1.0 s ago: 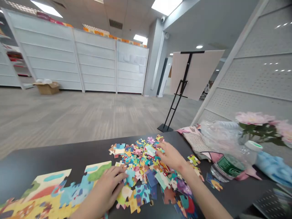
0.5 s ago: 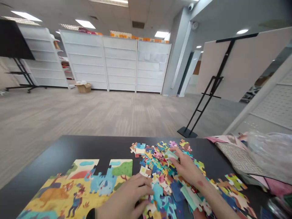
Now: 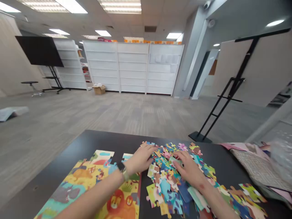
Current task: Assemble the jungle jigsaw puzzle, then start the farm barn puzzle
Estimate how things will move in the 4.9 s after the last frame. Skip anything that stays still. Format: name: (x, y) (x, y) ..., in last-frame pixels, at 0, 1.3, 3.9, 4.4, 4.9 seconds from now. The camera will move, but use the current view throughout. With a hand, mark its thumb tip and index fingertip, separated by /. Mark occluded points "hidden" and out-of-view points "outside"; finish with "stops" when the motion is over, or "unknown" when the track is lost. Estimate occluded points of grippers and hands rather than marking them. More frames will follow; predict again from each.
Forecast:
cream and blue sky puzzle piece: (148, 145) (116, 154) hidden hidden hidden
left hand: (151, 159)/(158, 150) (118, 157)/(117, 153) (124, 157)/(124, 144) stops

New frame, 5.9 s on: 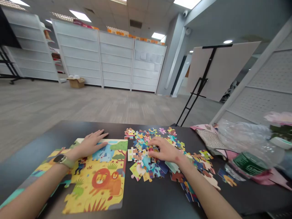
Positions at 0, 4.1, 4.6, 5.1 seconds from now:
right hand: (149, 154)/(147, 148) (165, 172)/(159, 165) (178, 165)/(171, 157) (173, 155)/(173, 146)

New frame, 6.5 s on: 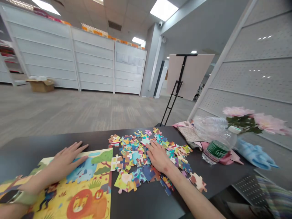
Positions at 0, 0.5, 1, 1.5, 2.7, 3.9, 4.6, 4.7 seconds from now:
right hand: (149, 151)/(146, 145) (150, 149)/(148, 144) (143, 158)/(141, 155) (149, 150)/(147, 147) (145, 156)/(141, 153) (145, 157)/(145, 155) (152, 153)/(148, 146) (157, 148)/(152, 144)

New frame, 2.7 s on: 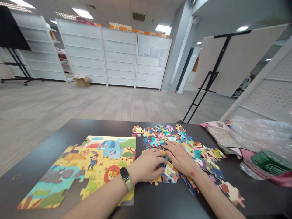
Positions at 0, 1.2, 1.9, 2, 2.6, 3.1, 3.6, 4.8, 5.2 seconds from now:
pale green edge puzzle piece: hidden hidden hidden hidden hidden hidden hidden (187, 167) (201, 164)
left hand: (165, 169)/(169, 166) (157, 144)/(155, 139) (165, 156)/(167, 146) (163, 153)/(166, 145) (159, 148)/(162, 144) (159, 149)/(161, 147) (159, 149)/(162, 147) (170, 171)/(177, 163) (165, 162)/(168, 155)
right hand: (167, 151)/(162, 148) (167, 152)/(167, 150) (176, 150)/(171, 142) (181, 146)/(176, 140) (179, 147)/(178, 146) (191, 147)/(186, 143) (179, 147)/(173, 144) (192, 173)/(187, 169) (211, 166)/(207, 163)

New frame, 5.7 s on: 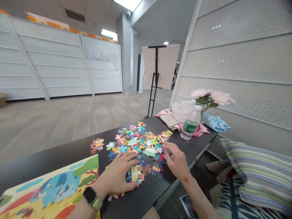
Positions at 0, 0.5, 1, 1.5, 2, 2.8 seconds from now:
left hand: (136, 186)/(142, 163) (135, 168)/(139, 155) (133, 169)/(137, 154) (134, 169)/(138, 155) stops
right hand: (165, 152)/(161, 148) (173, 157)/(169, 150) (170, 154)/(170, 143) (175, 156)/(176, 148) (165, 149)/(162, 140) (162, 152)/(157, 143)

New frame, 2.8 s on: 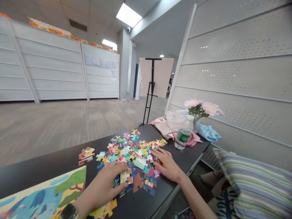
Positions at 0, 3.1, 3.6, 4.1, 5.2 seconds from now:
jungle jigsaw puzzle: (36, 204) outside outside outside outside
left hand: (125, 183)/(130, 169) outside outside outside outside/(127, 188)

